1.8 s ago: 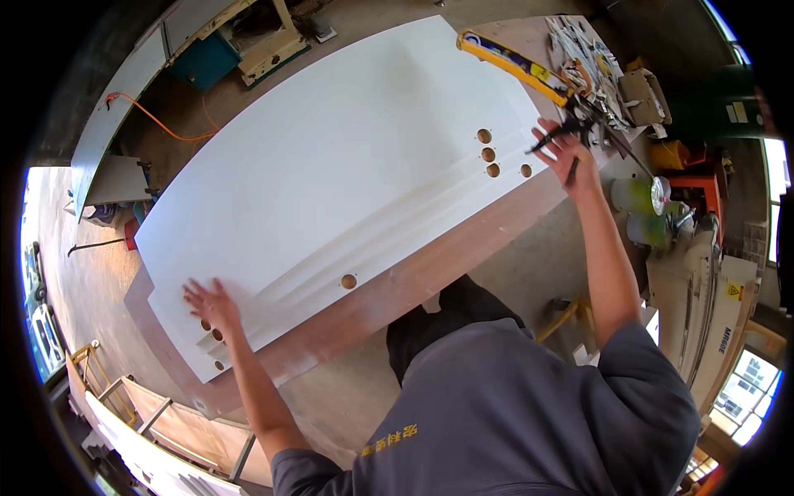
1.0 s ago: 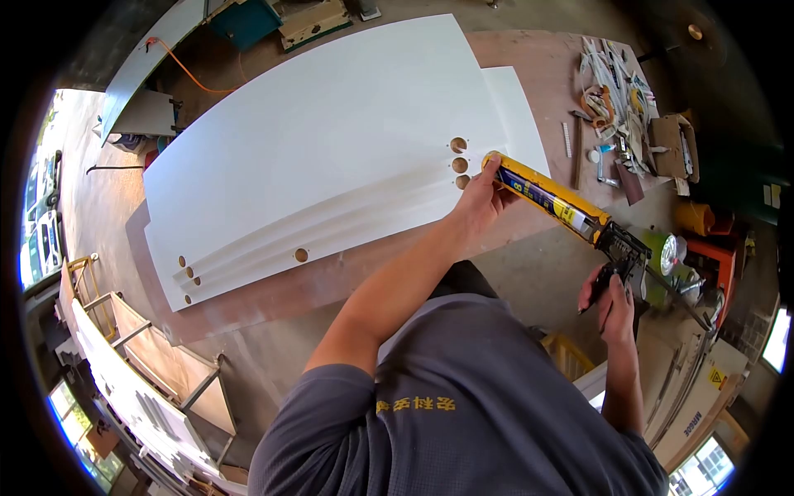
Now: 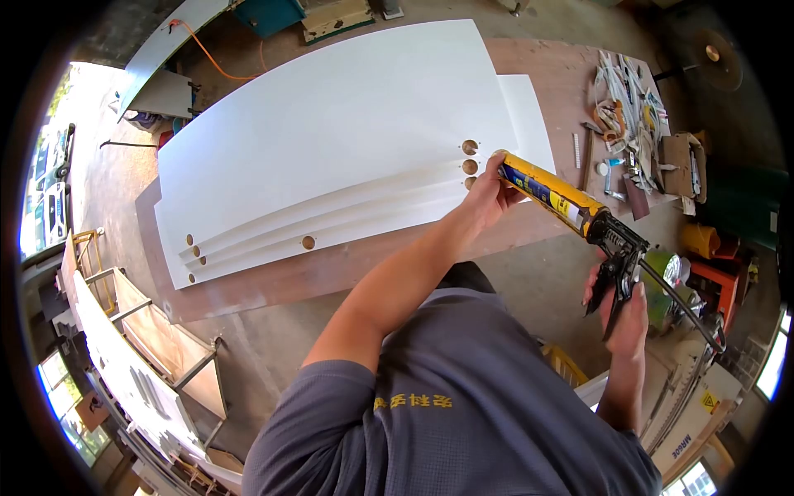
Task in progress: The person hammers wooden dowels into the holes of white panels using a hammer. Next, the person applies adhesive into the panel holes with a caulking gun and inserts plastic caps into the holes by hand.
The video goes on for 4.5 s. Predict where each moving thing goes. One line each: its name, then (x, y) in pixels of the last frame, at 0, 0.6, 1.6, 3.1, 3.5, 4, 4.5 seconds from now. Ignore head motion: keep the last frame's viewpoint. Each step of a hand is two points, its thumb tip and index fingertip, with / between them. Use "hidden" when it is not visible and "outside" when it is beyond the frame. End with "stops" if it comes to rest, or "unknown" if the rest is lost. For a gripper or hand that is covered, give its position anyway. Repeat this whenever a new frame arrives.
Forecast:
yellow caulking gun: (581, 215) (266, 264) (185, 262) (208, 279) (185, 294) (192, 287) (198, 310)
left hand: (502, 151)/(517, 166) (205, 234)/(225, 222) (178, 242)/(191, 234) (197, 262)/(211, 252) (174, 287)/(183, 273) (186, 281)/(195, 268) (181, 290)/(188, 273)
right hand: (656, 284)/(602, 251) (308, 321)/(316, 295) (177, 301)/(196, 292) (210, 326)/(225, 314) (190, 327)/(200, 313) (187, 320)/(200, 308) (196, 338)/(198, 301)

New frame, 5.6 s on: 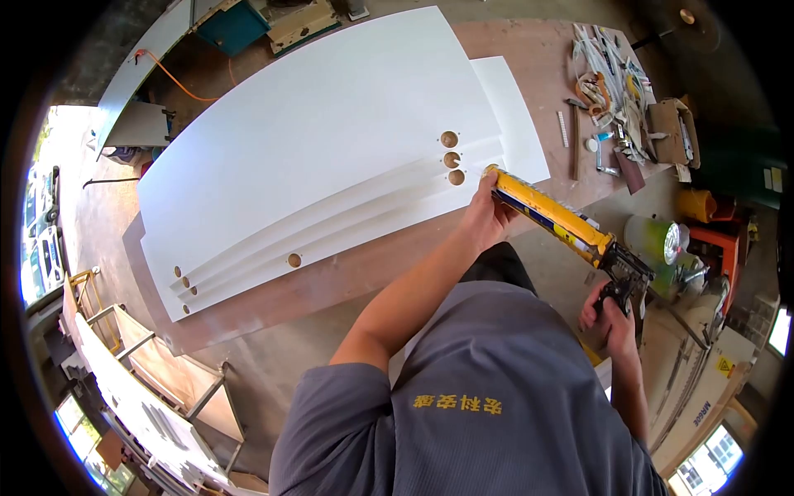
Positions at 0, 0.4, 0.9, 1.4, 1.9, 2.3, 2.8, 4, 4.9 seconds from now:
yellow caulking gun: (583, 236) (555, 261) (553, 285) (575, 241) (625, 196) (633, 211) (643, 219) (608, 206) (574, 217)
left hand: (493, 171)/(509, 179) (473, 252)/(480, 233) (485, 266)/(486, 235) (511, 230)/(515, 204) (439, 142)/(439, 139) (449, 138)/(447, 142) (446, 138)/(440, 143) (474, 248)/(469, 230) (487, 168)/(508, 180)
right hand: (608, 298)/(596, 297) (602, 298)/(589, 290) (617, 325)/(618, 306) (644, 281)/(626, 280) (656, 284)/(653, 259) (657, 296)/(651, 271) (659, 302)/(654, 276) (656, 284)/(643, 245) (615, 272)/(608, 273)

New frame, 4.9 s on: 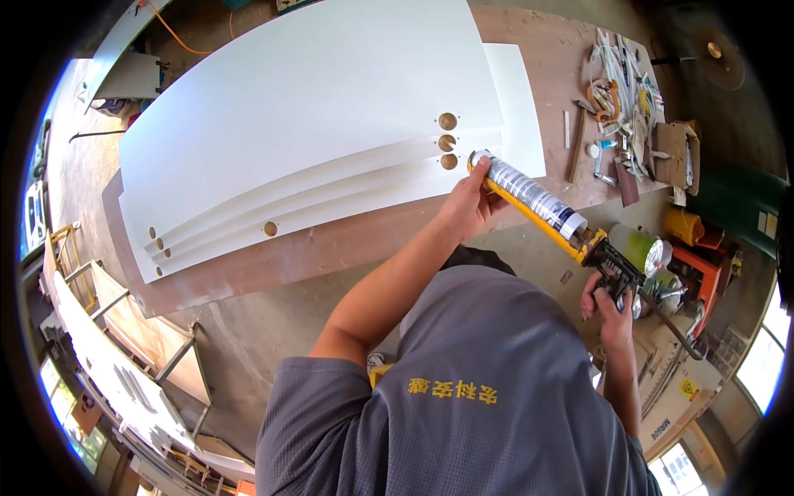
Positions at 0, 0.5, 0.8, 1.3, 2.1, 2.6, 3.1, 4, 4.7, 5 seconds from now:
yellow caulking gun: (564, 226) (562, 226) (562, 221) (566, 243) (566, 230) (600, 265) (588, 259) (651, 188) (659, 145) (659, 145)
left hand: (481, 159)/(501, 174) (481, 159)/(499, 174) (479, 156)/(497, 171) (489, 178)/(504, 187) (482, 173)/(501, 182) (540, 203)/(549, 216) (530, 196)/(538, 210) (586, 155)/(581, 147) (596, 205)/(592, 200) (652, 230)/(650, 223)
right hand: (597, 291)/(590, 289) (595, 293)/(588, 284) (653, 308)/(603, 262) (600, 301)/(594, 298) (650, 300)/(599, 264) (622, 328)/(617, 319) (603, 312)/(603, 311) (637, 253)/(637, 225) (646, 212)/(634, 217) (631, 267)/(627, 267)

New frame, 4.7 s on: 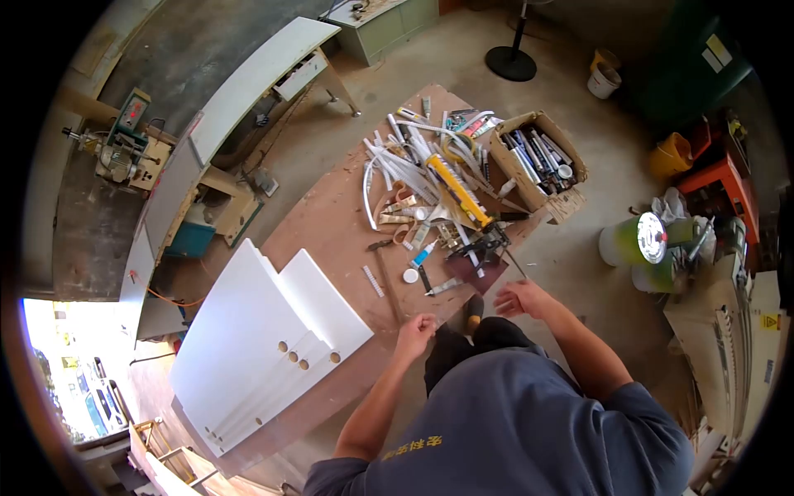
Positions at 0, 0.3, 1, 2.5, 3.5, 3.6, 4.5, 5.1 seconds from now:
bunch of white plastic caps: hidden hidden hidden (521, 137) (522, 373) (489, 408) outside (265, 482)
left hand: (434, 325)/(433, 320) (511, 303)/(512, 292) (537, 178)/(532, 177) (515, 133)/(517, 131) (521, 362)/(505, 362) (481, 402)/(468, 403) outside (260, 483)/(257, 478)
right hand: (504, 283)/(498, 295) (582, 310)/(581, 311) (645, 326)/(640, 331) (646, 290)/(643, 294) (523, 333)/(507, 347) (473, 371)/(464, 394) (290, 335)/(297, 338) (296, 332)/(302, 324)

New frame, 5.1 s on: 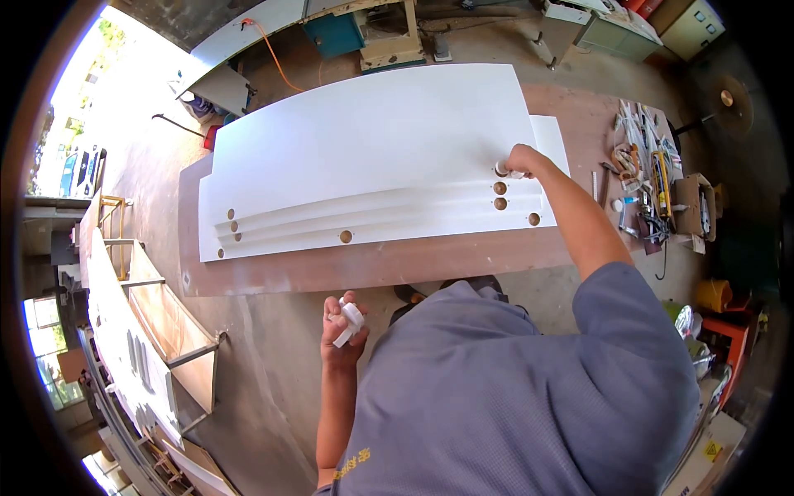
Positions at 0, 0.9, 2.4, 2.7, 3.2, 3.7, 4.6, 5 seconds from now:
bunch of white plastic caps: (350, 322) (354, 303) (371, 303) (369, 311) (362, 315) (359, 314) (359, 310) (360, 318)
left hand: (341, 321)/(333, 312) (346, 301)/(339, 291) (363, 300)/(357, 290) (362, 307)/(356, 300) (355, 312)/(348, 305) stops
right hand: (506, 168)/(513, 167) (514, 200)/(500, 175) (517, 193)/(508, 190) (509, 195)/(506, 190) (499, 200)/(494, 200) (502, 196)/(501, 195) (505, 202)/(498, 192) (515, 210)/(514, 205)

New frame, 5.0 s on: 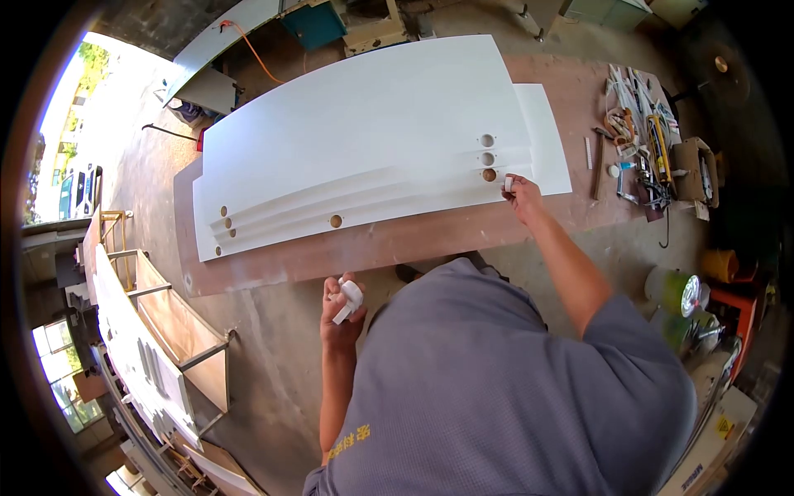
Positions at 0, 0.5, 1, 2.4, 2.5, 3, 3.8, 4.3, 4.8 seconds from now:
bunch of white plastic caps: (350, 300) (351, 302) (350, 299) (353, 296) (353, 295) (352, 296) (363, 287) (363, 291) (361, 294)
white plastic cap: (509, 184) (492, 174) (489, 175) stops
left hand: (340, 297)/(334, 291) (342, 299)/(336, 292) (342, 296)/(335, 288) (345, 293)/(338, 286) (345, 293)/(338, 287) (343, 294)/(337, 286) (355, 285)/(349, 278) (355, 288)/(349, 280) (353, 292)/(346, 284)
right hand: (507, 181)/(506, 176) (495, 170)/(499, 171) (509, 167)/(513, 153) (499, 197)/(486, 171) (500, 200)/(489, 175) (505, 203)/(493, 177) (480, 194)/(485, 183) (535, 193)/(536, 191) (525, 184)/(530, 185)

